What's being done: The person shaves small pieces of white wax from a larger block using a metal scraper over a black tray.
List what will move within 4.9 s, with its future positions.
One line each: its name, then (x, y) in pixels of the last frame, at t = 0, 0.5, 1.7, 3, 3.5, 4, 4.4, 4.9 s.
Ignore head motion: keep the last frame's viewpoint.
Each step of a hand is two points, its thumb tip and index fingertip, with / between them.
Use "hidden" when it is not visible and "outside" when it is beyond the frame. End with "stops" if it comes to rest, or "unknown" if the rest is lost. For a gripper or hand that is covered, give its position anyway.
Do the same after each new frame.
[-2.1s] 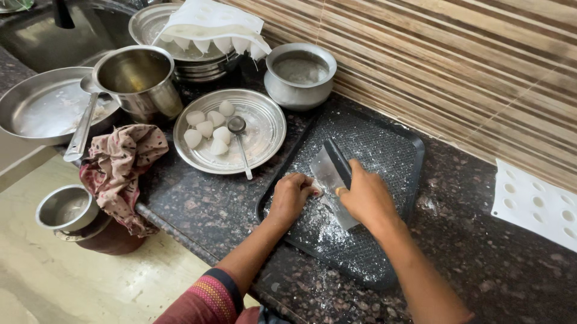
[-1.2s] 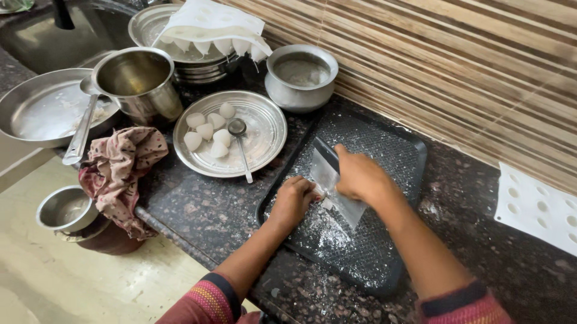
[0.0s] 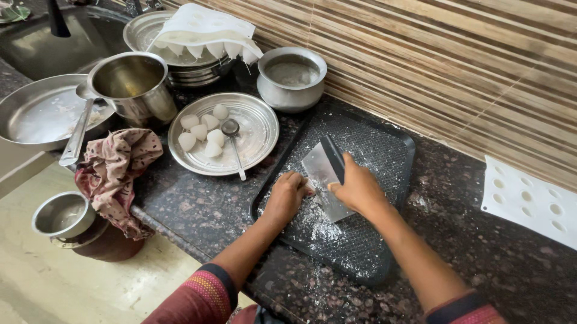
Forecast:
metal scraper with black handle: (326, 176) (315, 170) (325, 174) (319, 164) (307, 153) (325, 166) (327, 168) (321, 169)
right hand: (332, 187)/(343, 159) (326, 176)/(330, 154) (327, 184)/(347, 151) (328, 170)/(336, 144) (313, 172)/(322, 153) (328, 176)/(346, 146) (328, 174)/(346, 150) (329, 182)/(337, 160)

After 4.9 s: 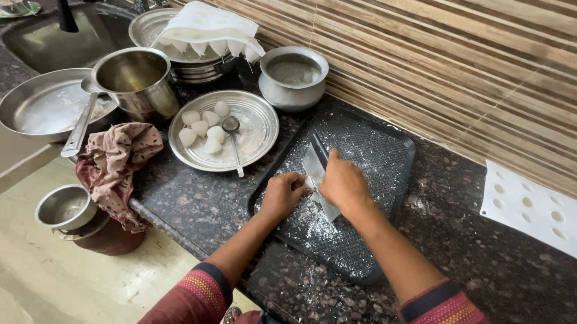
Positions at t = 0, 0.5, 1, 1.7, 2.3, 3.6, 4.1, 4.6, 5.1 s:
metal scraper with black handle: (318, 169) (313, 164) (306, 154) (312, 157) (310, 151) (290, 137) (322, 161) (276, 147) (328, 163)
left hand: (310, 190)/(304, 180) (309, 191)/(302, 180) (308, 190)/(304, 181) (310, 190)/(303, 180) (309, 189)/(304, 180) (309, 189)/(304, 183) (313, 189)/(304, 183) (299, 182)/(298, 182) (309, 189)/(302, 184)
right hand: (326, 183)/(335, 161) (314, 180)/(330, 158) (312, 171)/(323, 152) (322, 169)/(328, 152) (318, 168)/(326, 152) (302, 158)/(308, 148) (326, 164)/(341, 130) (290, 163)/(294, 157) (327, 168)/(343, 141)

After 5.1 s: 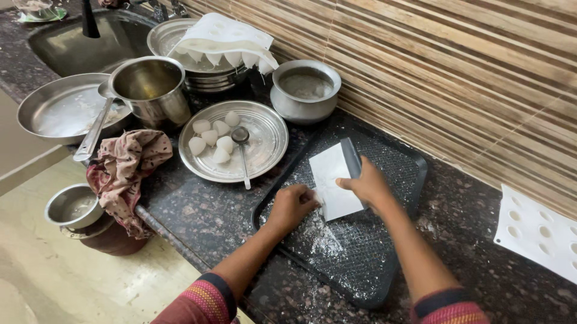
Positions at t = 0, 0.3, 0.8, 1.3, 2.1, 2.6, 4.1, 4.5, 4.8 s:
metal scraper with black handle: (337, 179) (326, 171) (326, 170) (327, 176) (318, 170) (312, 164) (329, 192) stops
small white wax piece: (317, 197) (318, 197) (317, 196) (318, 196) (319, 191) (318, 190) (346, 207) stops
right hand: (336, 184)/(353, 158) (331, 181)/(346, 166) (333, 185)/(344, 169) (333, 187)/(343, 164) (330, 185)/(332, 163) (327, 180)/(327, 156) (349, 200)/(342, 195) (351, 196)/(344, 192) (353, 197)/(347, 195)

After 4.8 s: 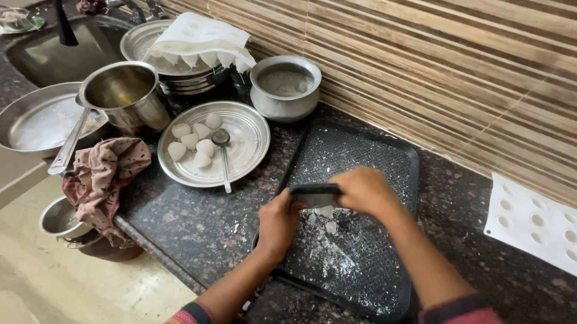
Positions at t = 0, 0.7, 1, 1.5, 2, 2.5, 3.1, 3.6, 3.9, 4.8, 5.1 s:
metal scraper with black handle: (315, 194) (314, 197) (318, 197) (371, 175) (353, 209) (330, 219) (332, 202) (309, 210) (323, 187) (317, 189) (332, 196)
white molded wax block: (177, 151) (177, 151) (177, 151) (177, 151) (177, 151) (177, 151) (177, 151) (177, 151) (177, 146) (232, 177) (291, 220)
black plastic tray: (344, 218) (344, 218) (344, 218) (344, 218) (344, 218) (334, 221) (327, 225) (320, 215) stops
left hand: (300, 203)/(296, 194) (299, 204)/(299, 197) (304, 205)/(299, 199) (312, 208)/(326, 195) (308, 214)/(312, 201) (273, 205)/(279, 194) (258, 206)/(270, 199) (215, 170)/(213, 160) (183, 141)/(179, 139) (235, 189)/(226, 173) (292, 228)/(294, 212)
right hand: (339, 198)/(333, 197) (335, 199)/(333, 196) (339, 198)/(340, 199) (371, 197)/(398, 173) (359, 222)/(374, 212) (337, 230)/(345, 204) (338, 226)/(349, 201) (324, 228)/(326, 209) (331, 211)/(338, 193) (322, 206)/(337, 189) (335, 214)/(351, 207)

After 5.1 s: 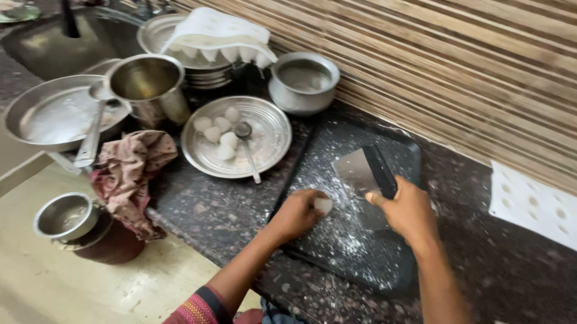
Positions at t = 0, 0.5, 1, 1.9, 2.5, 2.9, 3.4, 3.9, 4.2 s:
metal scraper with black handle: (365, 182) (362, 201) (358, 196) (344, 187) (355, 187) stops
white molded wax block: (323, 205) (329, 205) (332, 205) (336, 208) (328, 202) (335, 205) stops
left hand: (324, 213)/(325, 198) (332, 217)/(329, 198) (334, 215)/(334, 198) (336, 220)/(340, 203) (330, 209)/(331, 190) (337, 213)/(335, 199) (334, 218)/(331, 201) stops
right hand: (370, 198)/(381, 191) (369, 214)/(387, 188) (365, 208)/(371, 174) (356, 202)/(355, 170) (361, 202)/(374, 180) (357, 203)/(370, 178) (358, 204)/(369, 185) stops

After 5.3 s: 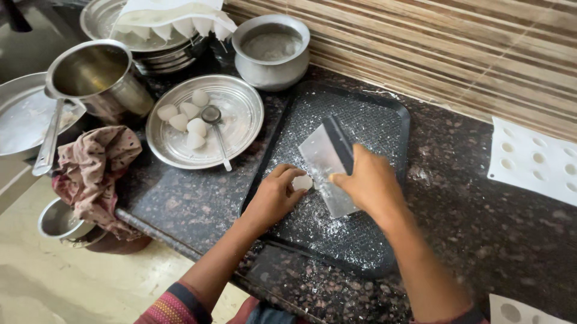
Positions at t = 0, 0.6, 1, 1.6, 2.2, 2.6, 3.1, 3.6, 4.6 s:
metal scraper with black handle: (328, 165) (321, 166) (316, 160) (316, 157) (323, 167) (319, 166) (316, 160) (297, 146) (319, 167)
right hand: (335, 178)/(350, 160) (323, 180)/(342, 161) (320, 172)/(334, 157) (322, 174)/(336, 157) (327, 179)/(343, 161) (326, 176)/(337, 157) (324, 170)/(332, 151) (318, 167)/(321, 157) (322, 177)/(339, 158)

